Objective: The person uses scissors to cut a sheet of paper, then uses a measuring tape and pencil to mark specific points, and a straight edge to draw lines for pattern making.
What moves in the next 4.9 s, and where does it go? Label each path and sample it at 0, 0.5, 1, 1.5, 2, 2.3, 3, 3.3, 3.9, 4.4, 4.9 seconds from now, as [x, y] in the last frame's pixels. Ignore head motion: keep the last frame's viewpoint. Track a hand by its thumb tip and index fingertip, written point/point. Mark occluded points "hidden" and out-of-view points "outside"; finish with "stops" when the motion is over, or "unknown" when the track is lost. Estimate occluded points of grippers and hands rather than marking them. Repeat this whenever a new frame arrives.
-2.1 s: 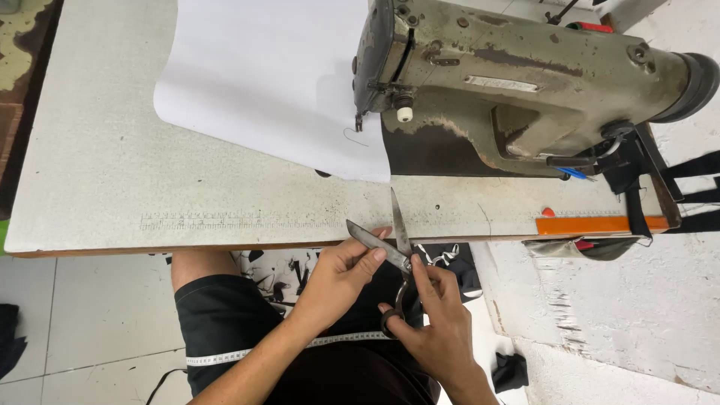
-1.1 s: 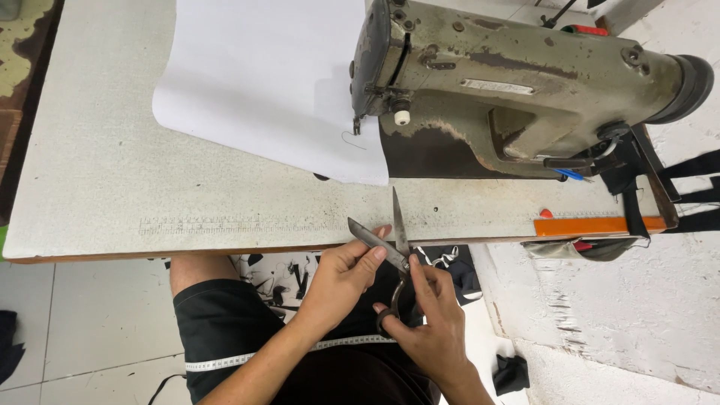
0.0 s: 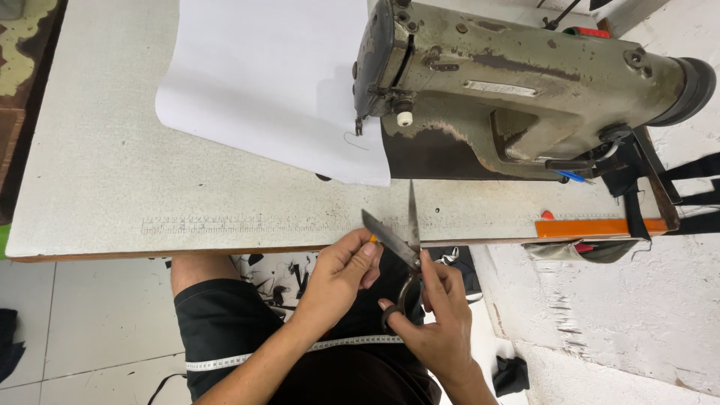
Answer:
metal tailor's scissors: [413, 262] [402, 262] [401, 256] [401, 255] [415, 255] [399, 257] [410, 253] [399, 257] [402, 254] [397, 254] [489, 178]
yellow pencil: [372, 239] hidden hidden hidden [368, 227] [372, 226] [367, 230] [347, 267] hidden hidden [342, 249]
left hand: [373, 245]/[395, 241] [378, 251]/[387, 232] [378, 240]/[393, 224] [378, 241]/[355, 274] [366, 233]/[390, 218] [372, 242]/[388, 230] [363, 237]/[383, 219] [359, 243]/[387, 225] [373, 237]/[381, 236] [367, 233]/[337, 269] [333, 261]/[335, 224]
right hand: [386, 300]/[425, 253] [382, 301]/[413, 258] [379, 296]/[412, 250] [377, 290]/[412, 252] [383, 296]/[426, 247] [376, 297]/[410, 252] [380, 295]/[420, 246] [374, 299]/[408, 251] [376, 288]/[414, 250] [379, 295]/[405, 250] [482, 217]/[497, 184]

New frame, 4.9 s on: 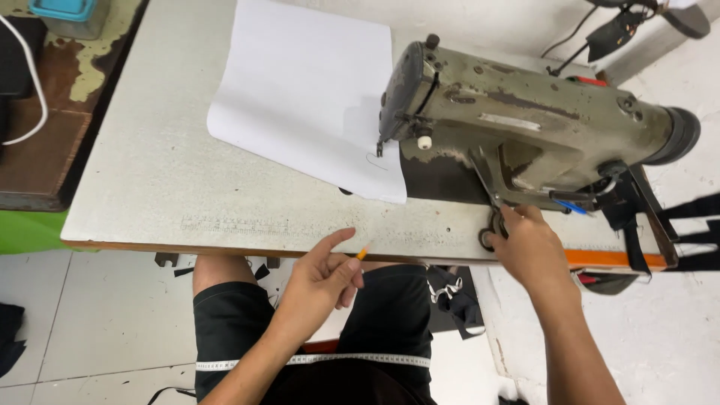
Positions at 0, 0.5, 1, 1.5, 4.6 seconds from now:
yellow pencil: [360, 256] [405, 232] [448, 209] hidden [583, 301]
left hand: [355, 262]/[357, 231] [258, 143]/[227, 120] [227, 146]/[201, 120] [295, 348]/[299, 377] unknown
right hand: [490, 237]/[504, 208] [418, 197]/[404, 188] [384, 207]/[384, 187] [328, 357]/[331, 360] [533, 268]/[526, 254]

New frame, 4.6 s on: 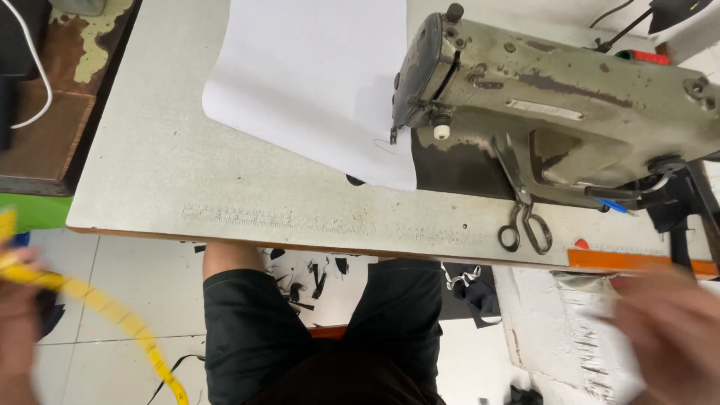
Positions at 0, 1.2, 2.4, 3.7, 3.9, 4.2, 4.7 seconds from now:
yellow pencil: [613, 318] [468, 217] [508, 232] [474, 158] [469, 148] [494, 218] [404, 217]
large white paper sheet: [315, 81] [311, 89] [300, 97] stops
yellow and white measuring tape: hidden [275, 245] [310, 271] [312, 219] [312, 218] [311, 220] [315, 208]
right hand: [557, 278]/[550, 263] [392, 230]/[394, 206] [501, 223]/[515, 180] [433, 162]/[437, 157] [476, 174]/[467, 132] [476, 175]/[457, 187] [384, 196]/[393, 190]

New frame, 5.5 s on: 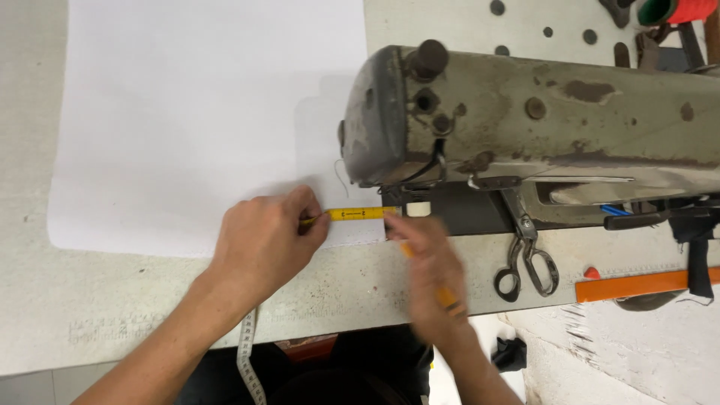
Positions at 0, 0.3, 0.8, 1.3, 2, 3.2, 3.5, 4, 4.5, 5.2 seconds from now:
yellow pencil: [428, 276] [427, 231] [418, 226] [403, 231] [402, 230] [391, 231] [370, 231] [369, 233] [378, 240] [412, 398]
large white paper sheet: [214, 118] [214, 118] [214, 118] [214, 118] [214, 118] [214, 118] [214, 118] [214, 118] [223, 128] [207, 194]
yellow and white measuring tape: [248, 326] [244, 334] [241, 338] [241, 337] [240, 336] [228, 346] [226, 348] [223, 348] [242, 271] outside
left hand: [319, 217]/[308, 223] [312, 222]/[310, 222] [310, 220]/[309, 220] [311, 220]/[309, 221] [311, 219]/[309, 220] [311, 221]/[307, 221] [311, 220]/[307, 220] [308, 216]/[306, 224] [255, 111]/[253, 99] [286, 321]/[283, 312]
right hand: [416, 252]/[390, 225] [387, 216]/[387, 207] [382, 222]/[375, 214] [368, 221]/[359, 219] [367, 221]/[358, 221] [356, 218]/[350, 212] [339, 220]/[331, 222] [335, 220]/[327, 225] [351, 237]/[338, 235] [392, 371]/[366, 349]

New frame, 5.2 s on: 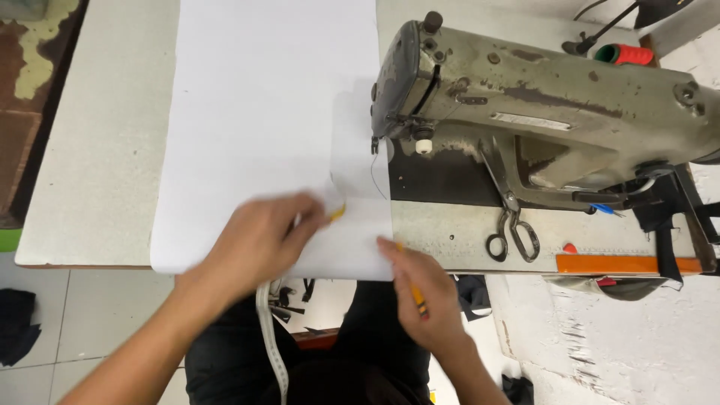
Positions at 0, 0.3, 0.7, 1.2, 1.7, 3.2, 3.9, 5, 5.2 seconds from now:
yellow pencil: [413, 286] [436, 185] [419, 171] [423, 175] [423, 176] [414, 172] [403, 172] [381, 174] [391, 163]
yellow and white measuring tape: [264, 304] [297, 253] [301, 261] [299, 254] [300, 251] [294, 255] [270, 255] [266, 262] [263, 272]
left hand: [320, 221]/[316, 222] [358, 183]/[357, 188] [341, 170]/[337, 172] [339, 169]/[333, 171] [339, 170]/[333, 171] [334, 170]/[329, 171] stops
right hand: [398, 266]/[379, 246] [407, 183]/[406, 157] [396, 164]/[393, 144] [403, 165]/[399, 148] [404, 164]/[401, 146] [391, 168]/[383, 167] [384, 166]/[377, 160] [362, 167]/[355, 167] [374, 157]/[363, 150]

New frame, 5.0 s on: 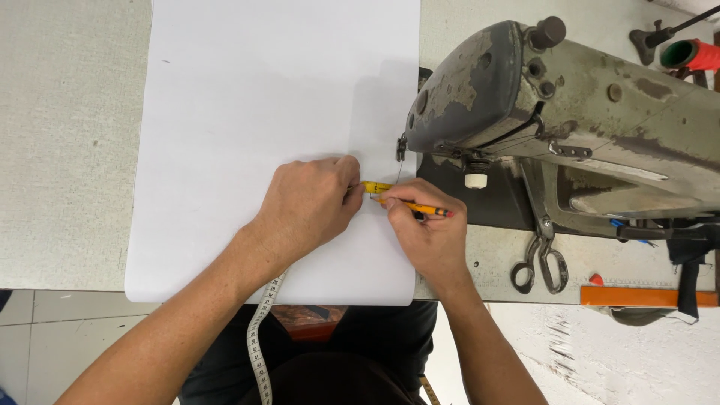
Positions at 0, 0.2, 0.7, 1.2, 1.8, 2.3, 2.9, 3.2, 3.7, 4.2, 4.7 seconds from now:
yellow pencil: [414, 207] [430, 199] [383, 196] [382, 179] [378, 216] [385, 223] [430, 330] [415, 276] [444, 256] [466, 207] [461, 215]
large white paper sheet: [278, 135] [278, 135] [278, 135] [278, 135] [278, 135] [278, 135] [281, 140] [291, 138] [294, 154] [290, 147] [290, 147]
yellow and white measuring tape: [268, 298] [263, 307] [269, 291] [269, 291] [269, 291] [362, 260] [271, 284] [284, 349] [291, 355] [329, 291] [329, 279]
left hand: [351, 187]/[345, 188] [351, 186]/[345, 184] outside outside outside [346, 264]/[340, 273] [303, 168]/[297, 171] [335, 267]/[336, 260] [363, 242]/[365, 237] [380, 193]/[383, 184] [384, 182]/[382, 180]
right hand: [391, 196]/[382, 195] [409, 189]/[395, 176] [368, 192]/[362, 179] [377, 197]/[365, 181] [367, 207]/[353, 187] [372, 214]/[360, 193] [410, 308]/[400, 283] [386, 278]/[384, 249] [416, 254]/[414, 230] [448, 200]/[437, 193] [445, 197]/[439, 194]

